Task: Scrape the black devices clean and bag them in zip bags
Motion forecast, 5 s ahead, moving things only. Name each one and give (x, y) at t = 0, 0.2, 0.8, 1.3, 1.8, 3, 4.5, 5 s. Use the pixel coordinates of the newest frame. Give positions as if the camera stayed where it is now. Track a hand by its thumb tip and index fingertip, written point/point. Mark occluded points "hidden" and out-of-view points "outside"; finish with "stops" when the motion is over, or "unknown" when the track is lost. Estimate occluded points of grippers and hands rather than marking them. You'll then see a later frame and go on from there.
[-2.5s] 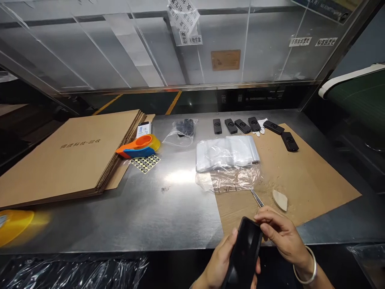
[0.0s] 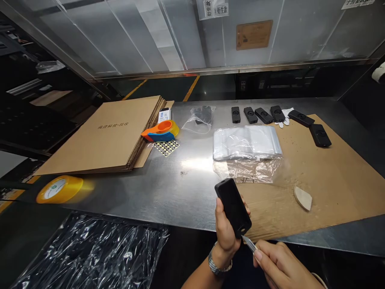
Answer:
black plastic device shell: (233, 207) (232, 209) (222, 212) (216, 218) (216, 216) (227, 214) (235, 215) (250, 219)
metal utility knife: (253, 248) (253, 248) (255, 248) (249, 249) (248, 247) (260, 239) (262, 247) (262, 239)
left hand: (219, 197)/(242, 200) (217, 200)/(240, 201) (206, 211)/(228, 202) (199, 226)/(221, 207) (200, 224)/(222, 205) (212, 204)/(235, 205) (221, 205)/(242, 207) (240, 201)/(257, 217)
right hand: (253, 250)/(257, 274) (253, 249)/(259, 275) (259, 253)/(251, 249) (264, 253)/(249, 240) (266, 252)/(250, 235) (269, 245)/(260, 230) (258, 244)/(263, 268) (254, 243)/(262, 249)

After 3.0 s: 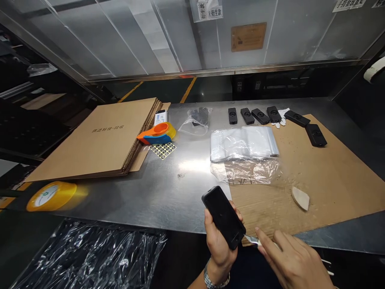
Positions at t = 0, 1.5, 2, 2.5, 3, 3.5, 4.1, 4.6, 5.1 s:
black plastic device shell: (224, 217) (232, 218) (247, 221) (257, 243) (259, 248) (260, 245) (253, 234) (257, 240) (259, 223)
metal utility knife: (257, 242) (260, 250) (260, 242) (266, 220) (273, 214) (279, 211) (275, 239) (279, 214) (292, 242)
left hand: (208, 207)/(232, 207) (218, 209)/(240, 209) (237, 203)/(255, 219) (245, 213)/(267, 236) (249, 218)/(274, 253) (248, 216)/(268, 234) (242, 210)/(263, 227) (250, 212)/(273, 237) (240, 209)/(240, 199)
right hand: (267, 248)/(258, 232) (256, 246)/(262, 271) (252, 246)/(260, 251) (256, 226)/(255, 215) (263, 210)/(258, 214) (265, 212)/(266, 221) (263, 259)/(261, 213) (266, 217)/(260, 205) (282, 246)/(277, 226)

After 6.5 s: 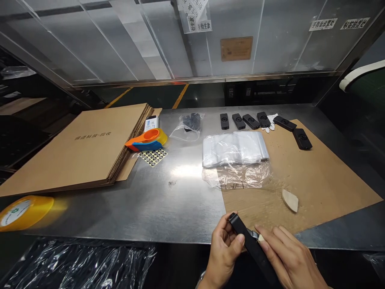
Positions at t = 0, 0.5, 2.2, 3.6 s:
black plastic device shell: (253, 247) (255, 249) (244, 204) (244, 204)
metal utility knife: (260, 238) (260, 236) (270, 212) (270, 212)
left hand: (243, 236)/(238, 216) (246, 236)/(241, 217) (243, 203)/(247, 202) (252, 163)/(256, 166)
right hand: (264, 244)/(254, 228) (265, 242)/(254, 226) (247, 159)/(247, 160) (256, 166)/(256, 170)

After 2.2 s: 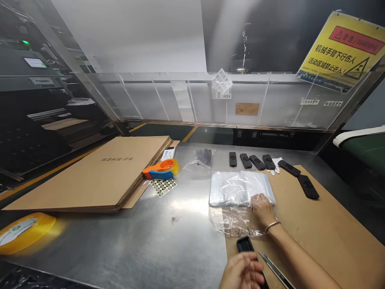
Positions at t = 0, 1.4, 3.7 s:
black plastic device shell: (250, 257) (250, 257) outside
clear zip bag: hidden (260, 203) (251, 277)
left hand: (249, 258)/(253, 257) (259, 209)/(262, 213) (244, 280)/(251, 261)
right hand: (253, 203)/(253, 203) (263, 212)/(263, 217) outside

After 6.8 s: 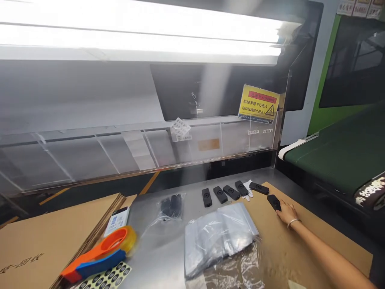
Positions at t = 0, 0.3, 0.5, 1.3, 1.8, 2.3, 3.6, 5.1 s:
black plastic device shell: (275, 202) (272, 277) outside outside outside outside outside outside
beige wedge scraper: outside outside outside (298, 285) outside outside outside outside
right hand: (276, 209)/(279, 203) outside/(283, 263) outside outside/(289, 278) outside outside outside outside

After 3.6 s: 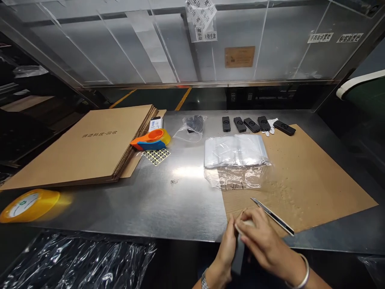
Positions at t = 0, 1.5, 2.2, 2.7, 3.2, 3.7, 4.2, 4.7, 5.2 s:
black plastic device shell: (238, 253) (239, 233) (223, 216) (221, 216) (218, 217) (216, 219) (217, 220) (212, 221) (207, 225)
metal utility knife: (273, 217) (265, 208) (242, 254) (241, 253) (239, 253) (238, 255) (240, 254) (244, 251) (237, 252)
beige wedge scraper: (240, 226) (288, 203) stops
left hand: (235, 213)/(249, 212) (230, 212)/(250, 226) (208, 204)/(231, 207) (205, 206)/(229, 206) (201, 211)/(225, 208) (199, 216)/(222, 208) (199, 216)/(223, 209) (193, 223)/(211, 204) (187, 236)/(195, 206)
right hand: (246, 238)/(236, 229) (267, 208)/(266, 201) (248, 261)/(251, 283) unknown

